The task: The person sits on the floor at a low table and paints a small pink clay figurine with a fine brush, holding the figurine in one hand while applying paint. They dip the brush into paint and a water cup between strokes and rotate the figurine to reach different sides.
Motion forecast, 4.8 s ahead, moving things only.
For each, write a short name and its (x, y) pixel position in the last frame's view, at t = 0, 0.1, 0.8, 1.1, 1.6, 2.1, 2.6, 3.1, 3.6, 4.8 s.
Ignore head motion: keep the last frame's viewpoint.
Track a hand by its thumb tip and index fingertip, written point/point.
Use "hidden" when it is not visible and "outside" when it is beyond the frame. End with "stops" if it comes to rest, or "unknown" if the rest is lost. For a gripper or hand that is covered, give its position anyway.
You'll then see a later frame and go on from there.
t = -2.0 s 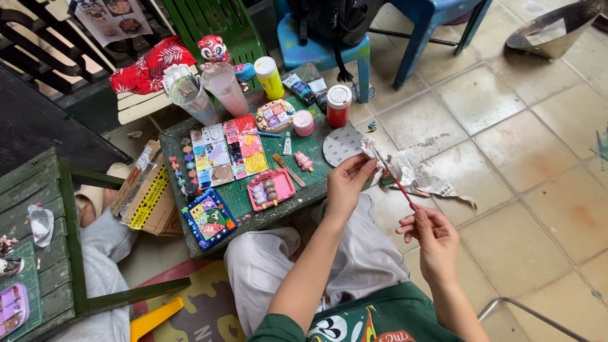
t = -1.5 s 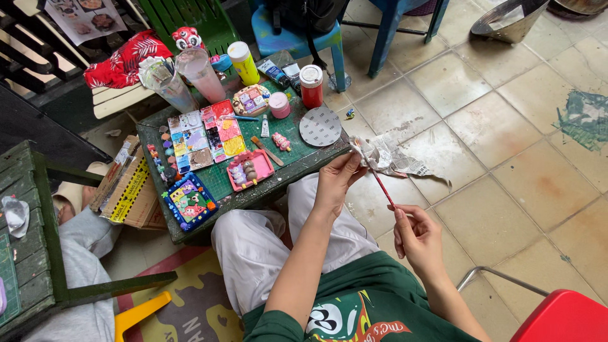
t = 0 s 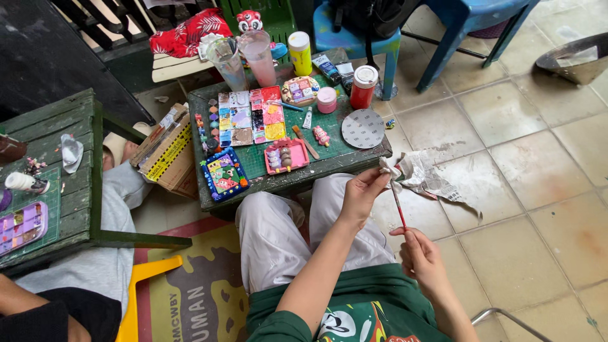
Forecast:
red-handled fine paintbrush: (398, 205) (399, 201) (379, 203) (379, 202) (374, 167) (373, 176) (366, 173) (391, 193) (387, 188) (384, 227)
crumpled paint-stained tissue: (389, 167) (384, 167) (360, 163) (356, 162) (376, 177) (372, 176) (368, 175) (386, 200) (373, 217) (332, 117)
small white paint bottle: (27, 183) (27, 183) (27, 183) (27, 183) (27, 183) (27, 183) (27, 183) (27, 183) (27, 183) (308, 106)
left hand: (387, 176)/(390, 169) (385, 175)/(388, 167) (357, 168)/(359, 161) (347, 161)/(349, 153) (376, 188)/(380, 181) (365, 181)/(370, 175) (359, 185)/(366, 180) (377, 211)/(381, 201) (367, 217)/(373, 218) (314, 121)/(305, 104)
right hand: (411, 235)/(397, 235) (412, 232)/(405, 226) (399, 229)/(392, 235) (402, 231)/(390, 242) (389, 200)/(378, 209) (387, 213)/(389, 225) (377, 208)/(370, 221) (402, 192)/(395, 184) (402, 173)/(393, 174) (367, 217)/(384, 195)

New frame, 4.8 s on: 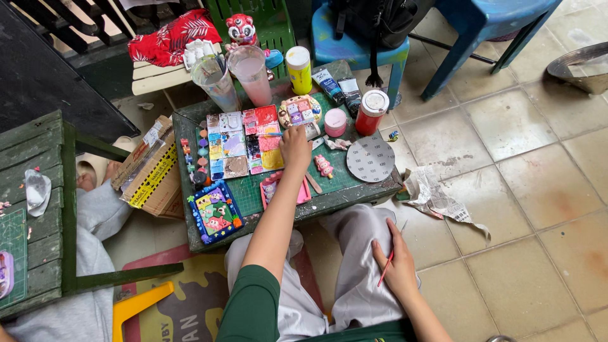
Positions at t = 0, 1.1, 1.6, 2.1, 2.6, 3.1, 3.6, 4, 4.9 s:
red-handled fine paintbrush: (390, 256) (346, 241) (374, 266) (385, 283) (420, 219) (365, 178) (337, 196) (342, 196) (330, 204)
small white paint bottle: (310, 131) (292, 226) (343, 294) (346, 337) (327, 265) (286, 147) (300, 136) stops
white bottle cap: hidden (290, 225) (325, 225) (358, 225) (391, 225) (344, 172) hidden hidden (342, 170)
pink clay figurine: (324, 166) (324, 166) (324, 166) (324, 166) (324, 166) (324, 166) (324, 166) (324, 166) (295, 167)
left hand: (313, 138)/(304, 120) (322, 212)/(308, 195) (355, 282)/(351, 265) (347, 308)/(354, 314) (334, 266)/(343, 260) (307, 149)/(288, 134) (317, 142)/(300, 123) (317, 143)/(297, 123) (293, 177)/(304, 163)
right hand: (372, 245)/(389, 220) (320, 225)/(323, 189) (348, 249)/(353, 248) (360, 284)/(347, 272) (389, 220)/(390, 201) (341, 180)/(353, 164) (324, 185)/(334, 173) (333, 179)/(341, 172) (307, 189)/(330, 185)

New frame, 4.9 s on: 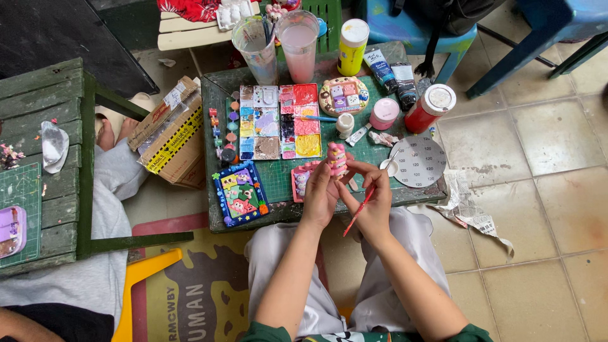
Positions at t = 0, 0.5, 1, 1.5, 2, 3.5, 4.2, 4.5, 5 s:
red-handled fine paintbrush: (364, 202) (408, 131) (407, 124) (375, 133) (372, 132) (378, 127) (406, 120) (407, 121) (432, 106)
pink clay figurine: (337, 160) (308, 111) (305, 109) (308, 109) (306, 109) (310, 107) (309, 107) (310, 97) (311, 76)
left hand: (325, 165)/(338, 152) (293, 123)/(303, 115) (294, 126)/(304, 116) (296, 128)/(305, 118) (295, 127)/(304, 118) (302, 125)/(310, 113) (302, 124)/(310, 111) unknown
right hand: (340, 182)/(367, 182) (390, 110)/(387, 112) (381, 124)/(380, 122) (360, 136)/(365, 130) (360, 136)/(363, 130) (363, 129)/(367, 126) (388, 120)/(392, 118) (391, 121)/(394, 120) (416, 99)/(419, 95)

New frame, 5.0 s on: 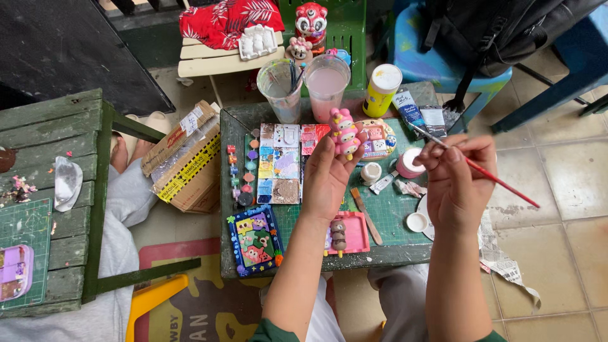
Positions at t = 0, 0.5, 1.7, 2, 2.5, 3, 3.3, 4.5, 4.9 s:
red-handled fine paintbrush: (470, 163) (484, 201) (465, 239) (454, 240) (456, 242) (459, 243) (458, 242) (461, 242) (463, 242)
pink clay figurine: (344, 133) (367, 154) (371, 160) stops
left hand: (326, 145)/(341, 129) (346, 161)/(367, 140) (350, 167)/(370, 149) stops
right hand: (452, 154)/(456, 150) (445, 183)/(446, 180) (420, 206)/(434, 197) (412, 207)/(425, 196) (414, 206)/(426, 198) (415, 206)/(427, 197) (414, 206)/(428, 197) (412, 205)/(425, 197) (415, 205)/(430, 195)

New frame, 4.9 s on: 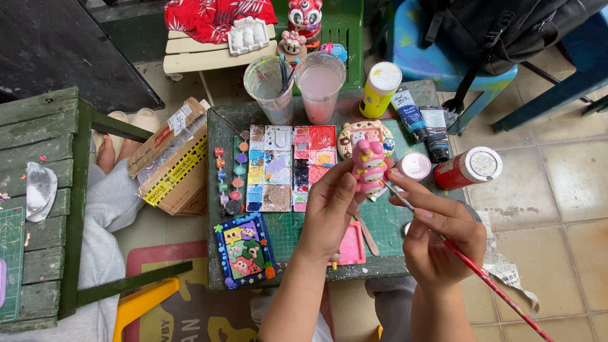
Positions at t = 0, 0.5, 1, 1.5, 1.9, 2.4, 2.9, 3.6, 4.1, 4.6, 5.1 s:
red-handled fine paintbrush: (466, 261) (474, 258) (469, 257) (476, 255) (477, 254) (478, 258) (475, 258) (477, 256) stops

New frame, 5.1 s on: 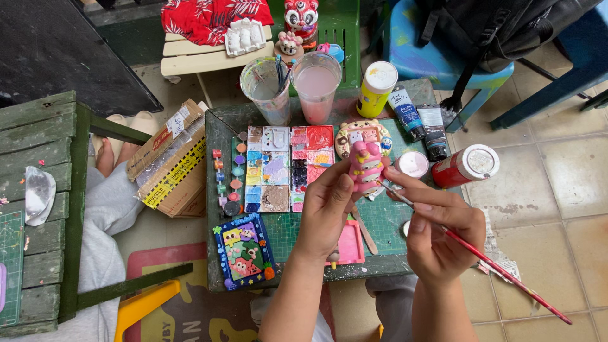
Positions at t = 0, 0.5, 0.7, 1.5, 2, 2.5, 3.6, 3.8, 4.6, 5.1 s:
red-handled fine paintbrush: (473, 250) (469, 250) (471, 250) (471, 251) (471, 250) (475, 249) (480, 250) (482, 247) (464, 259) (466, 255)
right hand: (418, 211)/(429, 206) (416, 211)/(427, 205) (416, 210)/(427, 204) (413, 210)/(424, 205) (418, 207)/(429, 202) (420, 207)/(431, 202) (424, 207)/(434, 200) (430, 208)/(439, 200) (404, 205)/(416, 204) (405, 203)/(419, 202)

